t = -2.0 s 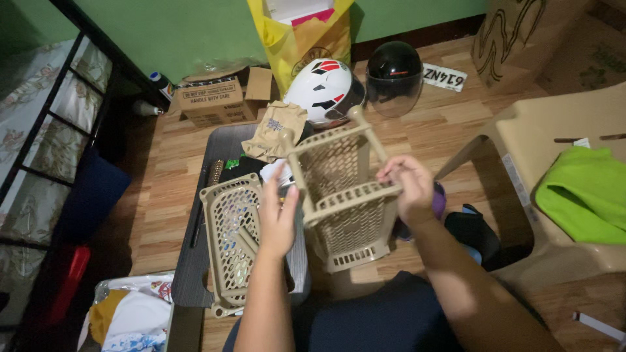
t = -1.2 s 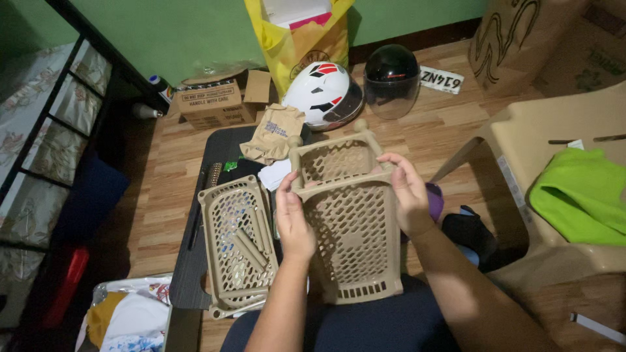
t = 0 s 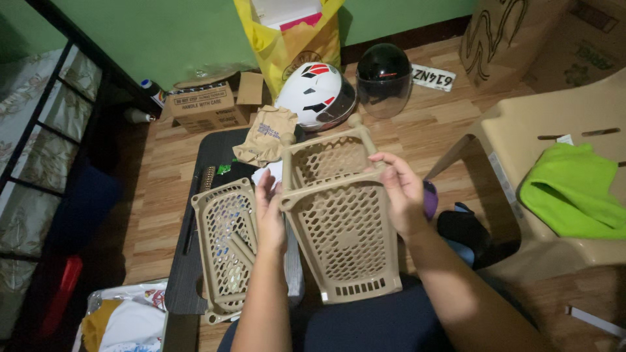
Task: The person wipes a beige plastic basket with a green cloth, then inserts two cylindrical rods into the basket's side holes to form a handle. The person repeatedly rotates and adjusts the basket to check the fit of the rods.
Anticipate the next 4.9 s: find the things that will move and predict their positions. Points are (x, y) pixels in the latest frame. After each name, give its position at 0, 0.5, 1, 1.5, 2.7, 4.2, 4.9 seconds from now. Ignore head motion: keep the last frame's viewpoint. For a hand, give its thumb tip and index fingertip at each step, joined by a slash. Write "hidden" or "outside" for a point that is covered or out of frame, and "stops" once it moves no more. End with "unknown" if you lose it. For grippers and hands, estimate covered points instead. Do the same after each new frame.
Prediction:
beige two-tier plastic basket rack: (340, 215) (339, 202) (338, 188) (343, 185) (352, 179) (356, 237) (357, 236)
left hand: (282, 191)/(271, 173) (284, 187)/(284, 179) (303, 199)/(285, 180) (306, 195)/(290, 168) (300, 195)/(305, 200) (283, 195)/(296, 201) (290, 195)/(298, 204)
right hand: (388, 167)/(374, 157) (426, 150)/(409, 138) (371, 175)/(386, 141) (391, 170)/(394, 133) (392, 159)/(389, 159) (397, 156)/(375, 181) (385, 174)/(378, 184)

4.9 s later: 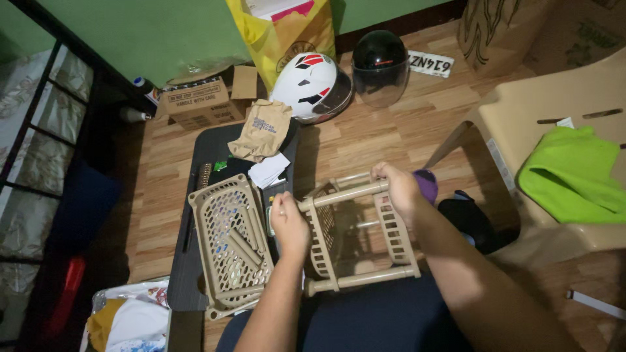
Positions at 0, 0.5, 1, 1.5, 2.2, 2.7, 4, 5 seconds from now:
beige two-tier plastic basket rack: (354, 233) (343, 195) (334, 172) (332, 165) (349, 174) (326, 180) (334, 187) (340, 199)
left hand: (285, 194)/(294, 203) (282, 191)/(291, 193) (289, 197)/(295, 201) (305, 217)/(299, 207) (277, 189)/(285, 184) (278, 200)/(279, 179) (318, 214)/(296, 185) (311, 203)/(277, 173)
right hand: (381, 169)/(375, 179) (372, 181)/(363, 175) (362, 202)/(355, 191) (358, 193)/(368, 152) (375, 171)/(374, 162) (369, 193)/(369, 187) (372, 166)/(361, 168) (391, 150)/(357, 168)

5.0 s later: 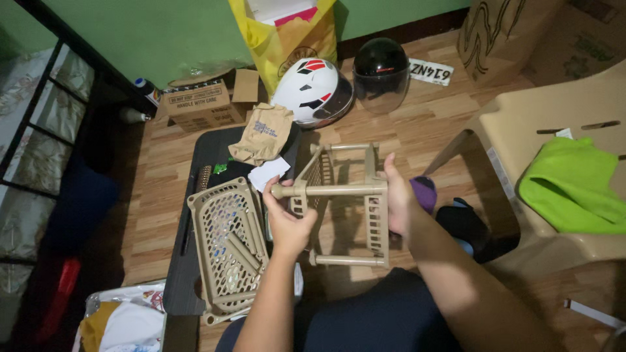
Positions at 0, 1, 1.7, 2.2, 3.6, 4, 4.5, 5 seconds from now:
beige two-tier plastic basket rack: (340, 205) (342, 207) (330, 180) (360, 188) (344, 197) (343, 198) (340, 198) (345, 228)
left hand: (312, 208)/(277, 179) (316, 213)/(282, 184) (308, 220)/(298, 194) (327, 221)/(314, 196) (283, 201)/(291, 193) (274, 201)/(305, 195) (295, 197)/(289, 188) (279, 197)/(286, 190)
right hand: (392, 156)/(357, 174) (379, 172)/(363, 182) (366, 213)/(359, 198) (382, 162)/(386, 164) (370, 177)/(364, 180) (373, 174)/(367, 181) (370, 179)/(365, 184) (354, 176)/(365, 158)

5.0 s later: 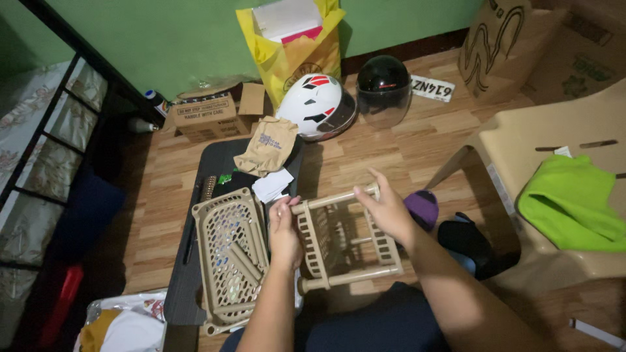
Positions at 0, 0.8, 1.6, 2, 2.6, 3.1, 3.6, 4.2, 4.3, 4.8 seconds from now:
beige two-tier plastic basket rack: (347, 238) (345, 236) (348, 221) (346, 220) (346, 224) (348, 224) stops
beige cylindrical plastic rod: (247, 259) (247, 259) (243, 250) (248, 242) (252, 243) (257, 240) (258, 236) (243, 233) (243, 233) (240, 244)
beige cylindrical plastic rod: (243, 267) (243, 267) (236, 256) (240, 247) (246, 246) (249, 245) (247, 233) (237, 240) (237, 240) (235, 251)
left hand: (284, 205)/(290, 199) (275, 205)/(282, 199) (259, 255)/(234, 267) (265, 248)/(237, 260) (265, 249)/(246, 257) (264, 249)/(250, 255) (264, 247)/(255, 255) (254, 243)/(243, 252) (254, 243)/(244, 252) (256, 249)/(245, 255)
right hand: (357, 186)/(368, 169) (357, 193)/(365, 188) (357, 194)/(365, 186) stops

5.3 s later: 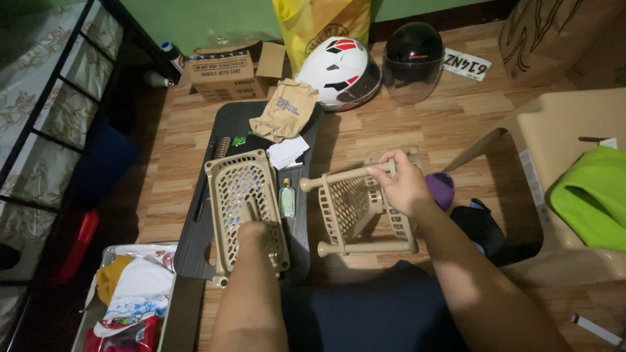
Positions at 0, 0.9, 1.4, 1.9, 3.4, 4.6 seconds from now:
beige two-tier plastic basket rack: (365, 207) (358, 207) (338, 207) (352, 195) (359, 194) (352, 190)
beige cylindrical plastic rod: (254, 214) (351, 182) (358, 182) (375, 172) (388, 151) (407, 145)
beige cylindrical plastic rod: (246, 217) (335, 179) (335, 179) (338, 182) (332, 176) (300, 173)
left hand: (269, 220)/(255, 225) (351, 187)/(352, 187) (355, 187)/(357, 178) (351, 188)/(352, 187) (347, 193)/(342, 173) (309, 171)/(309, 171)
right hand: (370, 171)/(383, 163) (365, 175)/(368, 167) (368, 175)/(364, 169) (376, 151)/(373, 159) (390, 146)/(384, 144) (406, 142)/(400, 140)

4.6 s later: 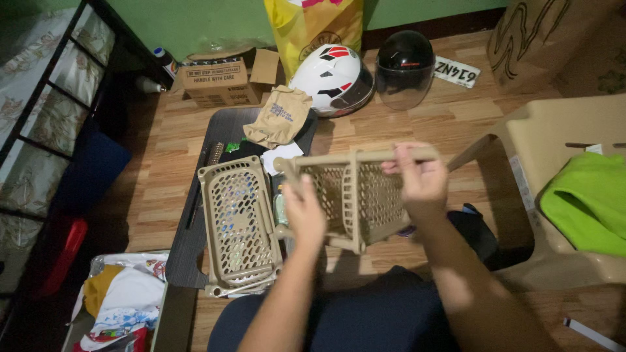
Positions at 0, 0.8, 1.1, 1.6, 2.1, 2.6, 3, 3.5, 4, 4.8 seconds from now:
beige two-tier plastic basket rack: (347, 198) (314, 210) (318, 210) (319, 213) (337, 209) (336, 199) (332, 161) (341, 185) (330, 199) (331, 196)
beige cylindrical plastic rod: (401, 154) (395, 202) (391, 205) (394, 208) (408, 200) (392, 207) (388, 202) (391, 210) (386, 216) (384, 210)
beige cylindrical plastic rod: (295, 182) (237, 180) (237, 180) (244, 180) (271, 180) (301, 179) (265, 176) (292, 174) (287, 167) (286, 169)
left hand: (304, 179)/(304, 179) (250, 161)/(263, 169) (251, 165)/(266, 171) (257, 163)/(271, 171) (282, 172)/(279, 167) (299, 183)/(297, 162) (281, 172)/(270, 161) (302, 178)/(289, 149) stops
right hand: (401, 152)/(395, 149) (388, 205)/(383, 203) (379, 204)/(375, 206) (379, 204)/(380, 217) (378, 198)/(386, 203) (369, 199)/(375, 201) (378, 184)/(376, 199) (373, 198)/(376, 202) (364, 205)/(371, 210) (364, 200)/(366, 207)

